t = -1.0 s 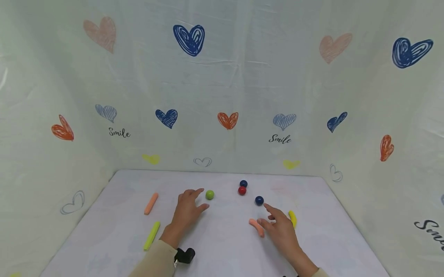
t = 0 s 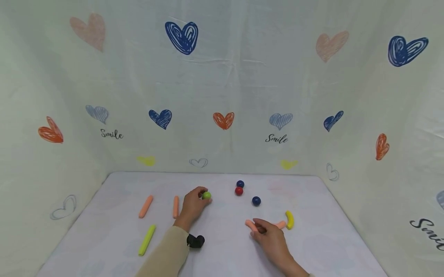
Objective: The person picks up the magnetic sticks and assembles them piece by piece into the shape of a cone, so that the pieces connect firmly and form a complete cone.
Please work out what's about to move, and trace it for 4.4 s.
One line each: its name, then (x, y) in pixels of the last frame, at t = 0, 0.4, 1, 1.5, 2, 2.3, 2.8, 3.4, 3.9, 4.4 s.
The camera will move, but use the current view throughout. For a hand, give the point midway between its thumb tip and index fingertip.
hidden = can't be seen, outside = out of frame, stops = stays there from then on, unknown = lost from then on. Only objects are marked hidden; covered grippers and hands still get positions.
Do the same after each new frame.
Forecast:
green magnetic ball: (207, 195) (205, 207) (206, 222) (207, 224) (208, 224) (208, 224) (209, 223) (212, 226) stops
curved pink magnetic stick: (253, 226) (249, 228) (248, 227) (240, 227) (236, 224) (233, 223) (229, 223) (228, 224) (226, 225) (224, 226)
left hand: (207, 197) (205, 210) (205, 224) (206, 226) (207, 226) (207, 227) (209, 225) (212, 230) stops
right hand: (251, 229) (248, 231) (245, 231) (237, 230) (232, 227) (227, 224) (224, 226) stops

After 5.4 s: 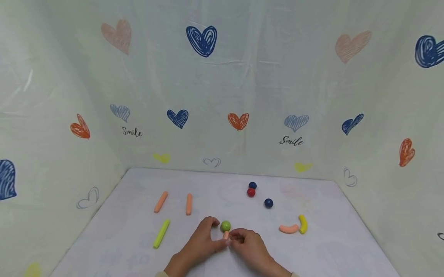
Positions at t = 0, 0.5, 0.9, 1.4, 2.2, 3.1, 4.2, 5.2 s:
green magnetic ball: (225, 226) (232, 231) stops
curved pink magnetic stick: (289, 230) (289, 230) (289, 230) (285, 231) (280, 232) (274, 227) (272, 224) (272, 222)
right hand: (227, 241) (231, 246) (242, 243) (278, 227) (274, 235) (272, 225) (267, 226) (268, 225)

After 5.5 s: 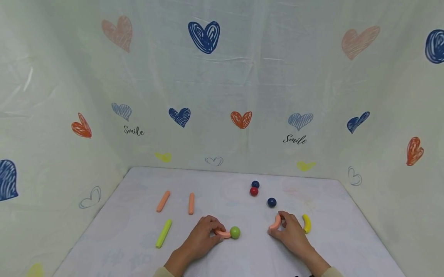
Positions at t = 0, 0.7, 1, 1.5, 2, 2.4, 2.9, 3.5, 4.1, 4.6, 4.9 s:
green magnetic ball: (234, 232) (235, 232) (235, 232) (236, 232) (236, 233) (236, 235) (240, 234) (247, 233) stops
curved pink magnetic stick: (222, 234) (222, 234) (222, 234) (223, 234) (223, 234) (224, 234) (227, 235) (238, 244) (240, 247) stops
curved pink magnetic stick: (277, 222) (275, 221) (259, 222) (248, 223) (247, 223) (248, 225) (249, 224) (247, 219) stops
left hand: (223, 238) (223, 238) (223, 238) (224, 238) (224, 239) (224, 237) (224, 236) (231, 247) (233, 252) (232, 214) (240, 198)
right hand: (273, 225) (271, 223) (255, 224) (243, 226) (242, 227) (243, 228) (246, 228) (247, 231) (245, 236) stops

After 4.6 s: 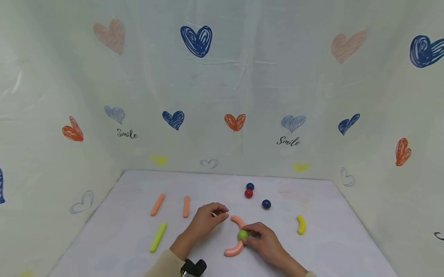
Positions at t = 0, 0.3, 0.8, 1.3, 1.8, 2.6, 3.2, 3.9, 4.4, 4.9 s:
green magnetic ball: (243, 235) (242, 236) (243, 237) (242, 237) (243, 237) (242, 237) (242, 237) (243, 238) (242, 238) (227, 243)
curved pink magnetic stick: (235, 251) (235, 251) (234, 253) (235, 253) (236, 254) (235, 254) (235, 254) (235, 252) (232, 249) (216, 241)
curved pink magnetic stick: (239, 221) (238, 221) (238, 221) (238, 222) (238, 222) (238, 222) (238, 222) (239, 222) (241, 223) (241, 233)
red magnetic ball: (248, 194) (248, 194) (249, 193) (249, 193) (244, 195) (222, 215) (225, 217) (227, 216) (231, 215) (241, 222)
left hand: (226, 217) (235, 200) (245, 194) (248, 195) (243, 197) (221, 217) (224, 221) (225, 219) (235, 254) (214, 244)
right hand: (239, 238) (239, 238) (239, 239) (239, 239) (239, 240) (239, 240) (239, 240) (240, 240) (239, 241) (232, 250)

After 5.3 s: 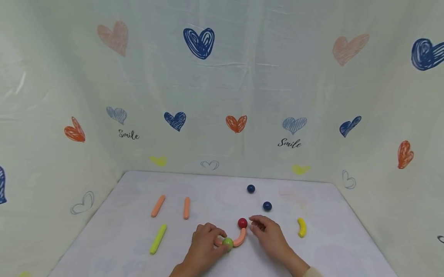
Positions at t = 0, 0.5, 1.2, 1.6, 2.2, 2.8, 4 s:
green magnetic ball: (228, 243) (226, 242) (219, 235) (215, 232) stops
curved pink magnetic stick: (217, 242) (217, 241) (213, 220) (213, 220) stops
curved pink magnetic stick: (241, 239) (240, 239) (227, 248) stops
red magnetic ball: (242, 223) (242, 224) (239, 241) stops
curved yellow magnetic stick: (303, 227) (303, 227) (303, 227) (303, 227) (302, 226) (302, 225) (296, 222)
right hand: (247, 227) (242, 226) (243, 244) (271, 233) (302, 226) (299, 228) (291, 226)

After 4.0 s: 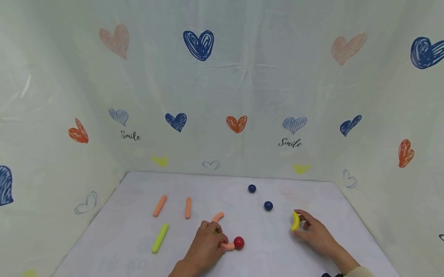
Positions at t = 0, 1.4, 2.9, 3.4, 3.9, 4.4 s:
curved yellow magnetic stick: (296, 221) (253, 231) (246, 226) stops
left hand: (227, 251) (233, 253) (222, 241) stops
right hand: (292, 225) (249, 235) (245, 238) (244, 239) (248, 236) (272, 202)

